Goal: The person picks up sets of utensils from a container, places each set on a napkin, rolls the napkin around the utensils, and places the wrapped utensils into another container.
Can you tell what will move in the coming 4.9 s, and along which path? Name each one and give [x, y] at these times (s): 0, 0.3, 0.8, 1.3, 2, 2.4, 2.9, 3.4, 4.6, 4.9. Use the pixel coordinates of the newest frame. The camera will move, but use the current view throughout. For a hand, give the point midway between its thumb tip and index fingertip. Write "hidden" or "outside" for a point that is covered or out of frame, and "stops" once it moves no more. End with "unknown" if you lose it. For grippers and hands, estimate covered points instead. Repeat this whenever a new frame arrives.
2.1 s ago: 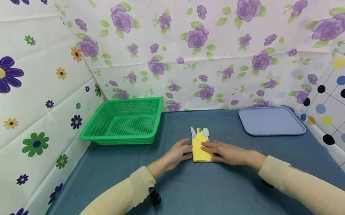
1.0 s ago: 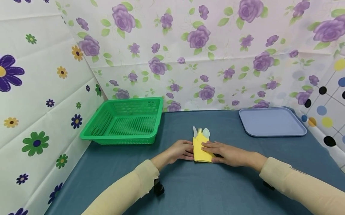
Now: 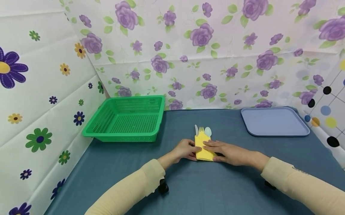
yellow napkin with plastic utensils: [204, 145] [204, 145] [204, 145] [204, 144] [201, 137] [202, 135] [202, 133] [202, 129] [202, 123] [202, 122]
left hand: [198, 147] [198, 147] [198, 146] [200, 146] [200, 139] [200, 136] [201, 136] [202, 132] [202, 128] [201, 127]
right hand: [205, 152] [205, 152] [205, 152] [205, 152] [204, 147] [204, 146] [204, 144] [203, 140] [207, 137] [207, 138]

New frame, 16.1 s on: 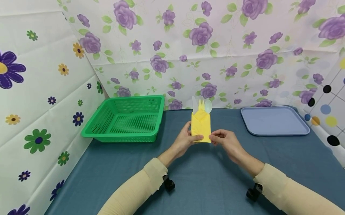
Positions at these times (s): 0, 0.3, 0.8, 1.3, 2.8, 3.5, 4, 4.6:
yellow napkin with plastic utensils: [201, 122] [200, 121] [197, 118] [191, 115] [171, 108] [158, 107] [153, 106] [147, 108]
left hand: [198, 128] [197, 127] [193, 125] [188, 121] [168, 114] [156, 114] [150, 113] [144, 114]
right hand: [206, 135] [206, 135] [202, 132] [196, 128] [183, 119] [177, 117] [172, 117] [165, 118]

